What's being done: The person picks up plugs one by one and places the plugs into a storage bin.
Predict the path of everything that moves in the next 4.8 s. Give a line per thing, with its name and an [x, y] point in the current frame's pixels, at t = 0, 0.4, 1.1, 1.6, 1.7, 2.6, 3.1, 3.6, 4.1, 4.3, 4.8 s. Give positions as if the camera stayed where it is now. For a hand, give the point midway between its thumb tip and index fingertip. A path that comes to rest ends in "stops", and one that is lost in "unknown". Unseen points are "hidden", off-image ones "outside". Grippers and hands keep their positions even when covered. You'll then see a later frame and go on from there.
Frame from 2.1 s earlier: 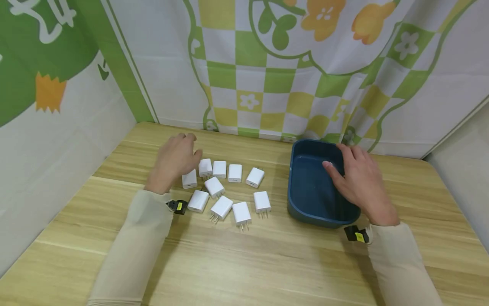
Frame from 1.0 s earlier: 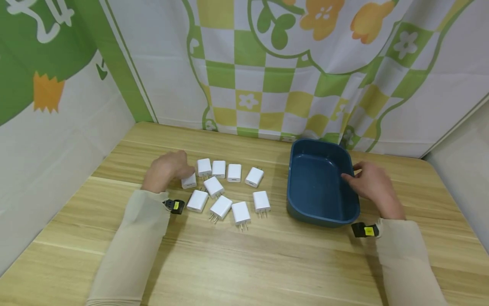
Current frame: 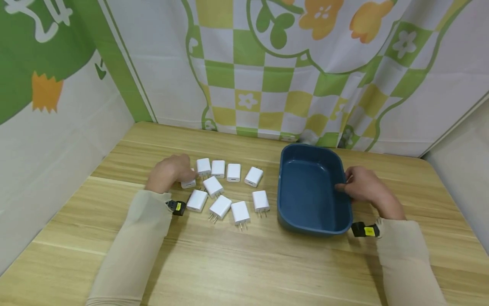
dark blue storage bin: [313, 190] [311, 191] [304, 194] stops
white charger plug: [188, 181] [189, 181] [188, 181] [188, 182] [189, 182] [199, 162] [220, 163] [257, 169] [292, 198] [294, 205] [291, 219]
left hand: [185, 177] [186, 177] [187, 178] [186, 178] [186, 178] [194, 160] [217, 159] [255, 167] [288, 197] [290, 204] [286, 219]
right hand: [330, 186] [324, 187] [318, 190] stops

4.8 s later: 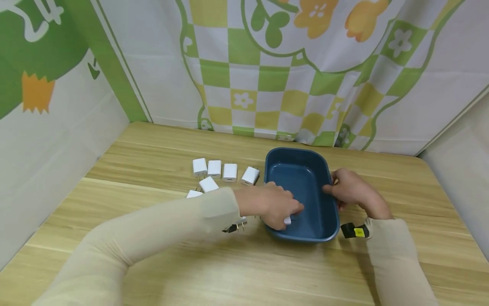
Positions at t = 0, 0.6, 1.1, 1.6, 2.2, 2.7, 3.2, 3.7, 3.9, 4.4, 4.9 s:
left hand: [282, 219] [280, 223] [281, 221] [281, 219] [286, 216] [283, 198] [266, 186] [243, 181] [234, 179] [214, 174] [202, 173]

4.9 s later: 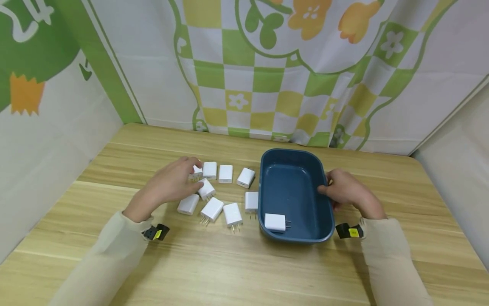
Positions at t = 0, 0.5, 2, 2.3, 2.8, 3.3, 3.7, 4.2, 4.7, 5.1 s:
white charger plug: [188, 204] [188, 204] [192, 201] [190, 197] [194, 191] [212, 184] [237, 180] [260, 180] [276, 186] [283, 192]
left hand: [197, 174] [190, 177] [187, 204] [185, 200] [186, 195] [205, 189] [229, 183] [251, 182] [268, 185] [275, 191]

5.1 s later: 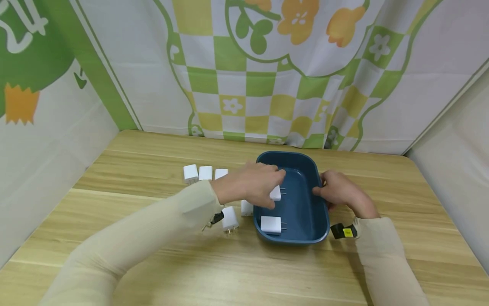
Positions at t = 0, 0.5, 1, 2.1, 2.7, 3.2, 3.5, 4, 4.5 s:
white charger plug: [275, 194] [277, 200] [274, 204] [273, 207] [274, 207] [274, 209] stops
left hand: [270, 193] [273, 199] [269, 201] [268, 203] [269, 203] [269, 206] [269, 207] [272, 202] [270, 190]

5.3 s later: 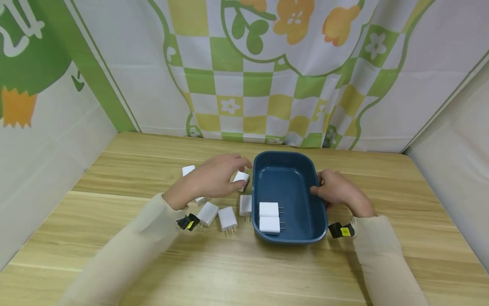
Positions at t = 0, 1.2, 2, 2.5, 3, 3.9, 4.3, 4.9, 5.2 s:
white charger plug: [188, 171] hidden [192, 174] [190, 175] [186, 179] [183, 179] [190, 175] [203, 174] [213, 171]
left hand: [242, 176] [213, 169] [187, 169] [186, 174] [181, 181] [180, 180] [189, 177] [203, 175] [211, 172]

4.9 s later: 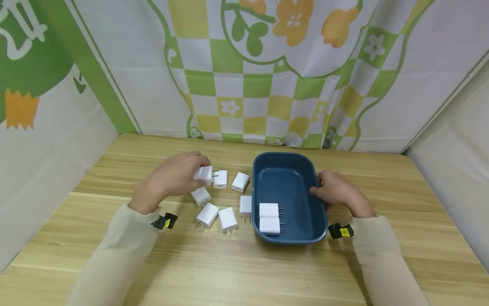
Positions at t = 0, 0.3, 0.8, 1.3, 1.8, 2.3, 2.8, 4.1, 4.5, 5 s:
white charger plug: [203, 174] [213, 172] [228, 171] [247, 173] [264, 179] [273, 183] [274, 189] [271, 193] stops
left hand: [203, 175] [211, 173] [226, 171] [244, 174] [260, 179] [269, 183] [270, 188] [265, 193] stops

